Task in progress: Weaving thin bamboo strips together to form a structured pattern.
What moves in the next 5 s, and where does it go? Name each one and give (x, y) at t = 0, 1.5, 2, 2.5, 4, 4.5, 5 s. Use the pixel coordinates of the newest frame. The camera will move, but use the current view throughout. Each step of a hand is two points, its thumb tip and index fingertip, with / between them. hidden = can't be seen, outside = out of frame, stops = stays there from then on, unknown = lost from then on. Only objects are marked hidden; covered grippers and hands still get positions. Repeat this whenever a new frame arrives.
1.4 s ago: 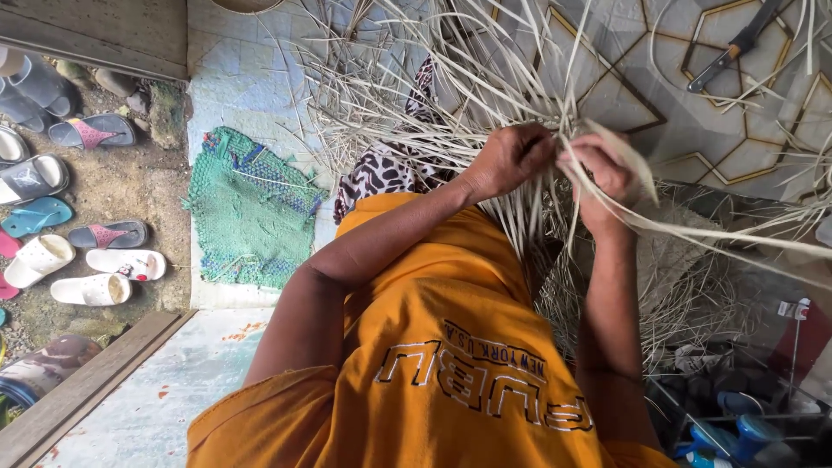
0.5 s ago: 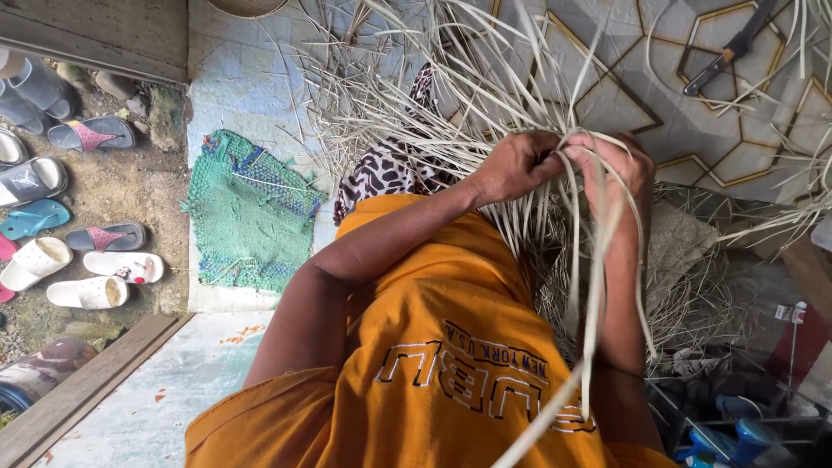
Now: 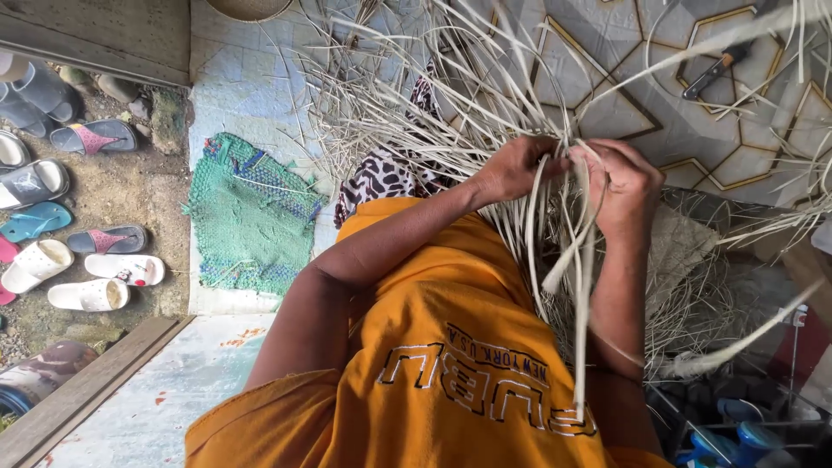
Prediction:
partly woven bamboo strip piece: (559, 156) (535, 163) (537, 164) (538, 168) (534, 165) stops
left hand: (559, 160)/(561, 171) (555, 154)/(538, 180) (554, 140)/(531, 181) (555, 177)/(529, 198) (545, 167)/(537, 173) (546, 173)/(538, 170) (542, 174)/(537, 169)
right hand: (580, 152)/(576, 154) (553, 189)/(579, 162) (528, 200)/(548, 195) (528, 206)/(543, 205) (517, 202)/(533, 198) (551, 162)/(554, 156) (550, 165)/(549, 156)

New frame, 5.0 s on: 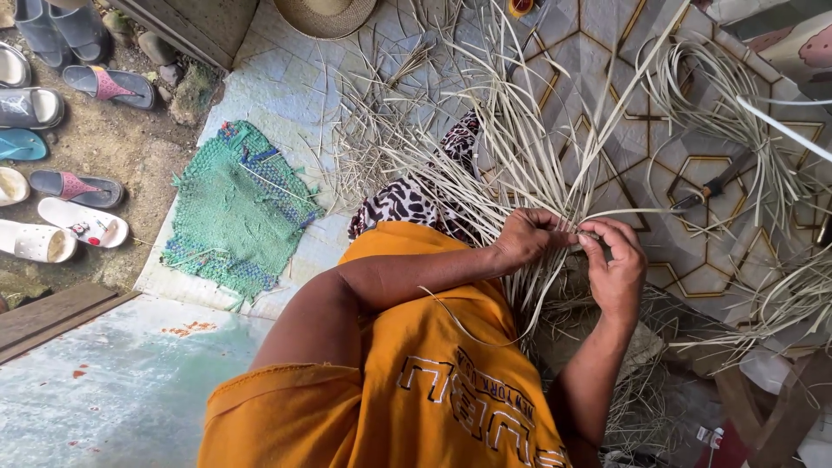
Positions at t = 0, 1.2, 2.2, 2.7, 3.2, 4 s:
left hand: (568, 240)/(565, 235) (575, 242)/(570, 231) (563, 232)/(555, 237) (564, 229)/(561, 227) (578, 236)/(580, 228) (590, 234)/(581, 209)
right hand: (581, 235)/(582, 227) (579, 228)/(582, 224) (579, 226)/(584, 222) (599, 227)/(591, 219) (589, 226)/(598, 221) (582, 231)/(590, 227)

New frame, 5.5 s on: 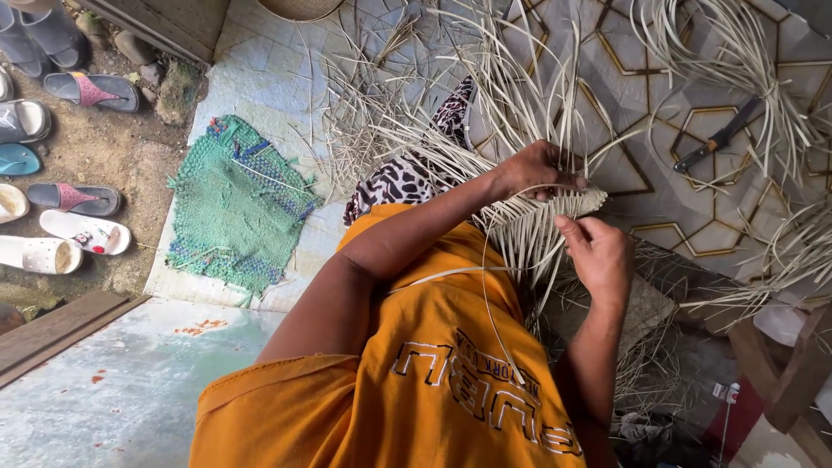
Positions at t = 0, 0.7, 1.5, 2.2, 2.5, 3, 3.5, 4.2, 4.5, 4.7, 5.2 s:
left hand: (584, 184)/(580, 173) (515, 180)/(527, 166) (562, 206)/(558, 207) (556, 203)/(558, 204) (562, 203)/(563, 206) (561, 205)/(565, 207) (558, 194)/(566, 189) (557, 198)/(562, 196) (551, 198)/(561, 201) (558, 203)/(562, 204) (555, 201)/(555, 201)
right hand: (557, 221)/(569, 242) (561, 223)/(568, 246) (556, 224)/(567, 247) (584, 215)/(589, 190) (579, 201)/(580, 195) (571, 195)/(578, 187) (581, 198)/(583, 198) (579, 199)/(580, 198) (578, 199)/(578, 198) stops

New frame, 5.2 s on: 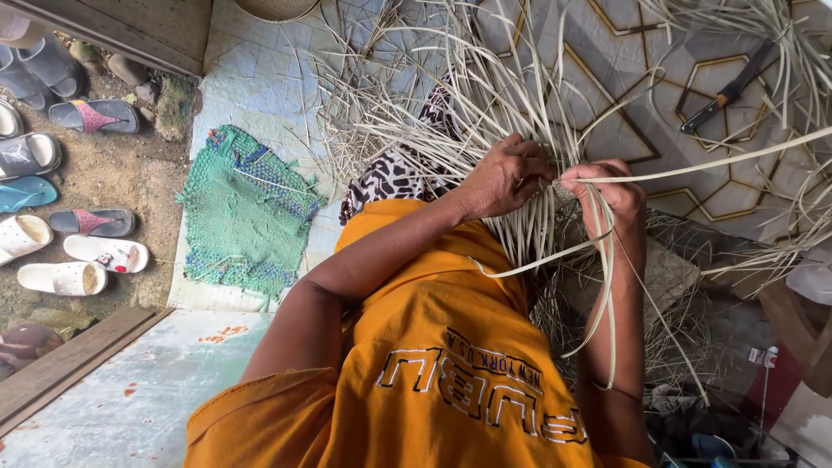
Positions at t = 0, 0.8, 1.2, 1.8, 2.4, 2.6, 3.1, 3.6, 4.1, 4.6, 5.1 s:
left hand: (547, 183)/(548, 183) (564, 188)/(565, 187) (559, 173)/(565, 175) (555, 175)/(554, 179) (555, 179)/(556, 188) (554, 181)/(558, 188) (556, 183)/(562, 189) (555, 195)/(555, 197) (567, 194)/(566, 185) (550, 183)/(558, 186) (555, 174)/(554, 181)
right hand: (564, 179)/(564, 177) (570, 175)/(569, 172) (574, 178)/(571, 183) (564, 188)/(562, 189) (569, 181)/(572, 178) (572, 179)/(572, 177) (576, 186)/(575, 185) (600, 167)/(588, 165) (585, 170)/(592, 168) (571, 191)/(572, 189) (571, 227)/(562, 223)

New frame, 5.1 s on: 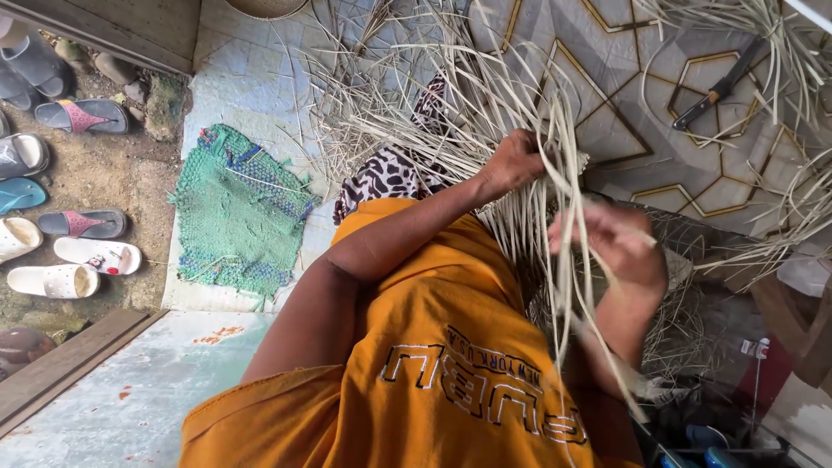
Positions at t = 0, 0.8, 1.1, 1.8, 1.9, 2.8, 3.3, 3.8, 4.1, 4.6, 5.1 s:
left hand: (552, 167)/(552, 174) (571, 173)/(553, 195) (564, 176)/(552, 177) (557, 170)/(565, 160) (561, 167)/(564, 161) (525, 165)/(525, 163) (538, 171)/(536, 177) (535, 177)/(539, 181) (539, 182)/(541, 186) (544, 183)/(545, 186) (546, 186)/(549, 188)
right hand: (570, 219)/(561, 214) (590, 167)/(591, 152) (577, 165)/(575, 154) (572, 165)/(571, 157) (573, 161)/(572, 154) (572, 171)/(569, 159) (569, 172)/(563, 162) (569, 195)/(572, 160) (570, 175)/(569, 171) (562, 171)/(563, 165) (556, 181)/(561, 165)

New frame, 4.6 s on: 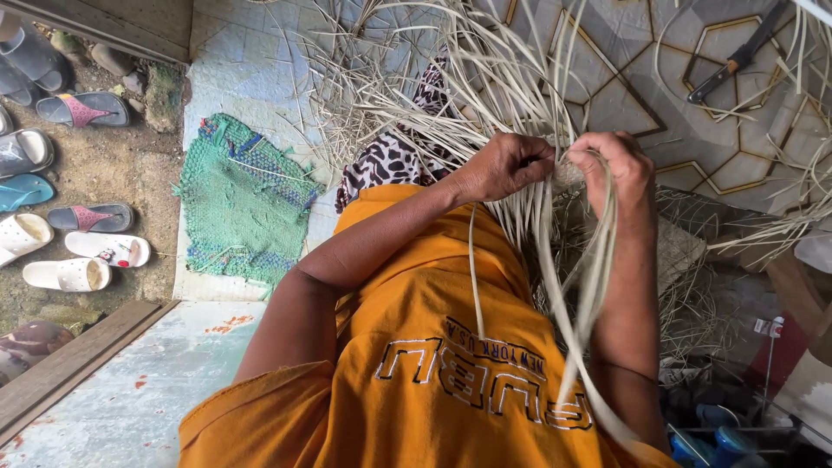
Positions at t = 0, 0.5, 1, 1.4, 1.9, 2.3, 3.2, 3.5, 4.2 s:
left hand: (550, 169)/(551, 171) (552, 172)/(555, 173) (546, 159)/(553, 155) (547, 164)/(554, 166) (556, 155)/(563, 162) (563, 161)/(566, 169) (568, 159)/(562, 172) (569, 164)/(567, 179) (564, 153)/(560, 169)

